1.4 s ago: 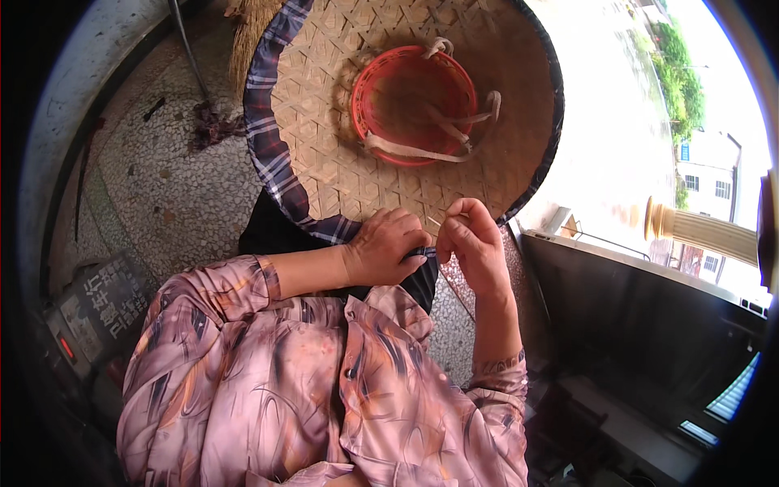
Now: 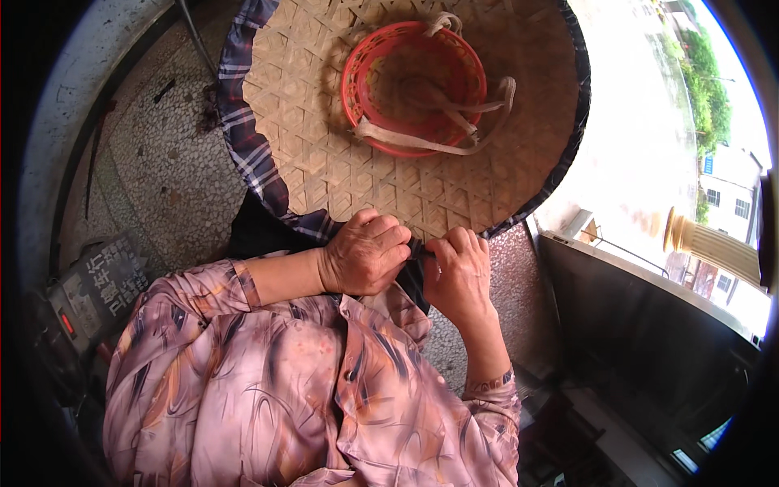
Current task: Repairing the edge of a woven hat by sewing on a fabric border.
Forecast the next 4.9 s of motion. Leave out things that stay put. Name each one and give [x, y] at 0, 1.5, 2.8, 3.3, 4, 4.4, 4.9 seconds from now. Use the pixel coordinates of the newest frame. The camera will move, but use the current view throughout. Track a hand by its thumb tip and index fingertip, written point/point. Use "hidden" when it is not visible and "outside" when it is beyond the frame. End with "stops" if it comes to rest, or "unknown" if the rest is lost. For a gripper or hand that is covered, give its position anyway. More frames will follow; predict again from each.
right hand: [431, 260]/[430, 247] [431, 259]/[428, 247] [419, 257]/[424, 240] [443, 274]/[443, 266] [431, 279]/[428, 272] stops

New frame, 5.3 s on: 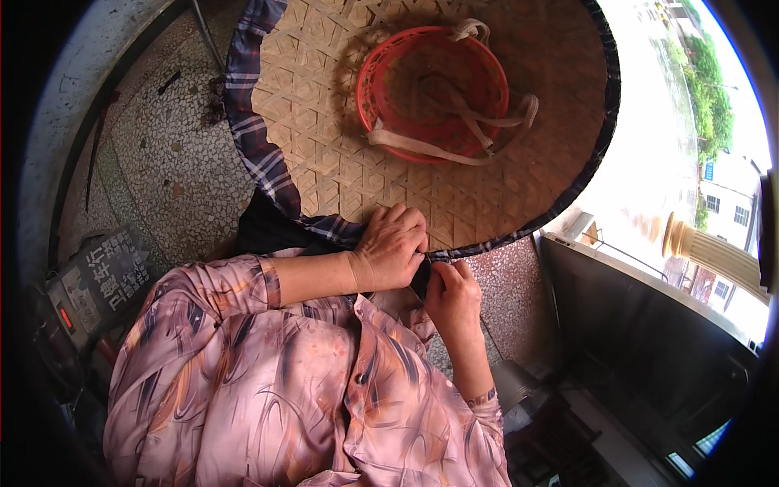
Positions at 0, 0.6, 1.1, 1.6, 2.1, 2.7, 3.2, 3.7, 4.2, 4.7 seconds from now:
woven bamboo hat with plaid fabric border: [422, 100] [424, 100] [426, 99] [426, 98] [429, 98] [429, 101] [431, 100] [436, 100] stops
sewing needle with thread: [428, 259] [426, 258] hidden hidden hidden hidden hidden hidden [403, 268] [406, 271]
left hand: [415, 257]/[417, 252] [415, 256]/[414, 254] [413, 257]/[412, 252] [410, 256]/[407, 253] [408, 256]/[406, 252] [406, 257]/[403, 254] [401, 254]/[401, 252] [399, 256]/[397, 252] [390, 263]/[392, 253] [389, 259]/[393, 249]
right hand: [436, 273]/[434, 267] [432, 271]/[431, 264] [427, 270]/[427, 262] [425, 266]/[426, 260] [425, 271]/[427, 269] [421, 273]/[422, 269] [411, 268]/[413, 263] [406, 265]/[411, 259] [408, 280]/[413, 276] [418, 278]/[420, 276]

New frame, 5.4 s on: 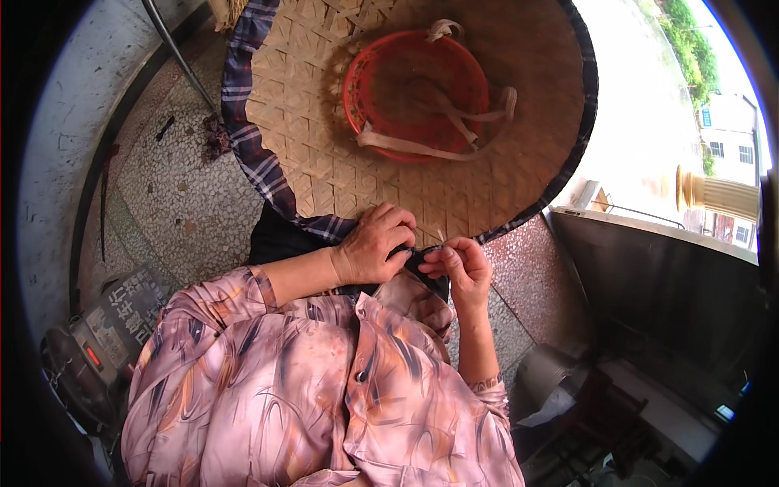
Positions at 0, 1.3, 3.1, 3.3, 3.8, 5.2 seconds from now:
sewing needle with thread: [430, 234] [417, 261] [418, 259] [419, 259] [417, 257] hidden
right hand: [447, 248]/[445, 244] [428, 272]/[428, 269] [427, 273]/[426, 265] [425, 272]/[425, 265] [422, 272]/[423, 265] [417, 250]/[422, 248]

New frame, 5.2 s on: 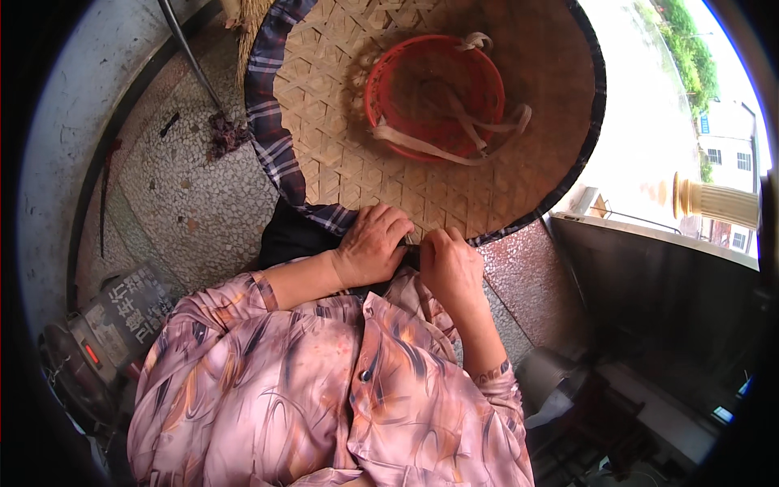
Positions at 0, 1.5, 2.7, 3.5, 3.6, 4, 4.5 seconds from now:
woven bamboo hat with plaid fabric border: [426, 100] [411, 84] [401, 87] [386, 83] stops
left hand: [403, 248]/[407, 238] [399, 241]/[404, 224] [382, 264]/[397, 256] [381, 234]/[388, 214] [382, 233]/[387, 214] [379, 231]/[380, 220] [389, 233]/[389, 225]
right hand: [424, 246]/[428, 244] [420, 159]/[424, 155] [429, 246]/[426, 219] [422, 237]/[413, 218] [421, 235]/[414, 216] [418, 233]/[418, 220] [419, 234]/[417, 222]

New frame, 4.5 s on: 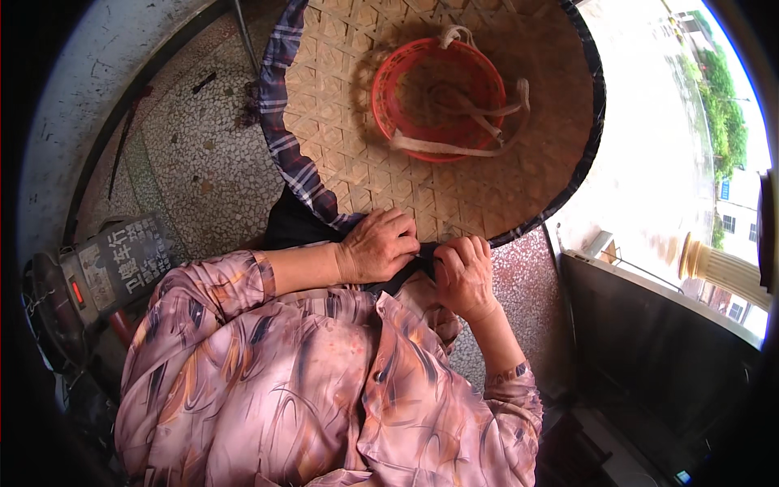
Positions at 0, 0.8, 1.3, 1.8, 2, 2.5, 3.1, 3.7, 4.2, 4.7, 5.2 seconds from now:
woven bamboo hat with plaid fabric border: [432, 102] [429, 103] [429, 103] [431, 103] [431, 103] [428, 103] [447, 117] [447, 121] [450, 124] stops
right hand: [438, 266]/[439, 256] [436, 265]/[434, 248] [435, 265]/[434, 255] [435, 255]/[441, 246] [437, 256]/[442, 243] [441, 256]/[439, 245] [453, 286]/[458, 272] [433, 284]/[433, 280] [432, 283]/[432, 278] [425, 282]/[423, 276] [420, 279]/[418, 273]

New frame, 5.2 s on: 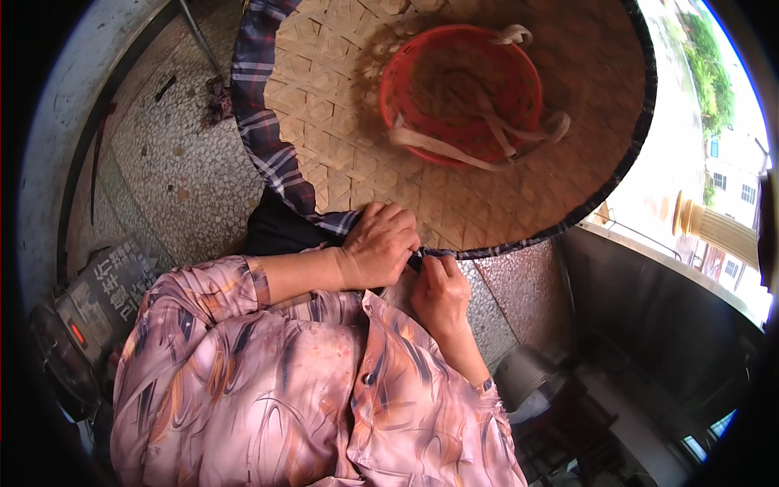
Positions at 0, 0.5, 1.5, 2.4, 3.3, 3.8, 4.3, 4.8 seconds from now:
left hand: [409, 252]/[409, 250] [408, 253]/[410, 253] [403, 255]/[408, 252] [403, 254]/[405, 253] [394, 270]/[409, 257] [411, 270]/[424, 254] stops
right hand: [427, 268]/[424, 261] [432, 268]/[431, 263] [428, 268]/[426, 264] [422, 272]/[425, 273] [427, 258]/[433, 256] [453, 248]/[464, 239] [457, 241]/[463, 236] [463, 230]/[466, 227]

